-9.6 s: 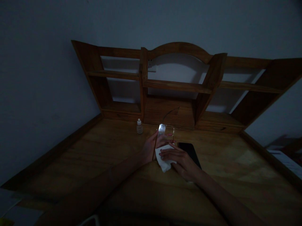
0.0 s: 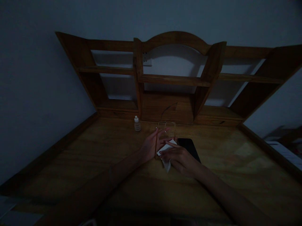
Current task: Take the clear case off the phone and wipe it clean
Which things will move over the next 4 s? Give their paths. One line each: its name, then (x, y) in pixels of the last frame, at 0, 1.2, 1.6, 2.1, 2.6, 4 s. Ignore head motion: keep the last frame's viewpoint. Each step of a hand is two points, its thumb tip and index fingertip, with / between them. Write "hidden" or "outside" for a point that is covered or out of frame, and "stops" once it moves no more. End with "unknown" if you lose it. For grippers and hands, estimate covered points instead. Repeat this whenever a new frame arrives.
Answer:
white tissue: (166, 154) (174, 143) (174, 142) (174, 141) (174, 140) (173, 143)
right hand: (170, 159)/(163, 164) (177, 150)/(168, 148) (178, 149)/(167, 144) (178, 148)/(167, 141) (178, 147)/(167, 139) (177, 150)/(167, 149)

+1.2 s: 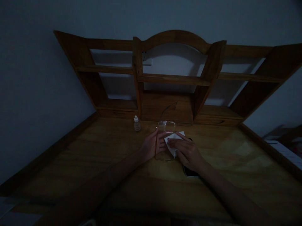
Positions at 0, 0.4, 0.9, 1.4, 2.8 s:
right hand: (177, 150)/(168, 147) (178, 148)/(167, 144) (178, 147)/(167, 141) (178, 147)/(167, 139) (177, 149)/(167, 148)

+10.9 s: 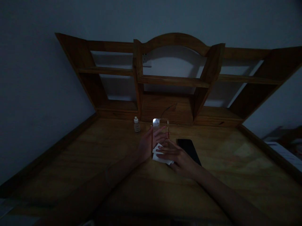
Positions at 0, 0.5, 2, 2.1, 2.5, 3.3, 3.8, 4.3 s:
white tissue: (161, 154) (166, 140) (163, 143) (164, 142) (162, 145) (173, 137) (177, 137) (180, 136)
right hand: (169, 162)/(156, 156) (171, 151)/(161, 138) (169, 155)/(160, 142) (170, 154)/(160, 140) (171, 155)/(160, 140) (182, 146)/(177, 137) (180, 135)/(181, 131) (184, 134)/(183, 132)

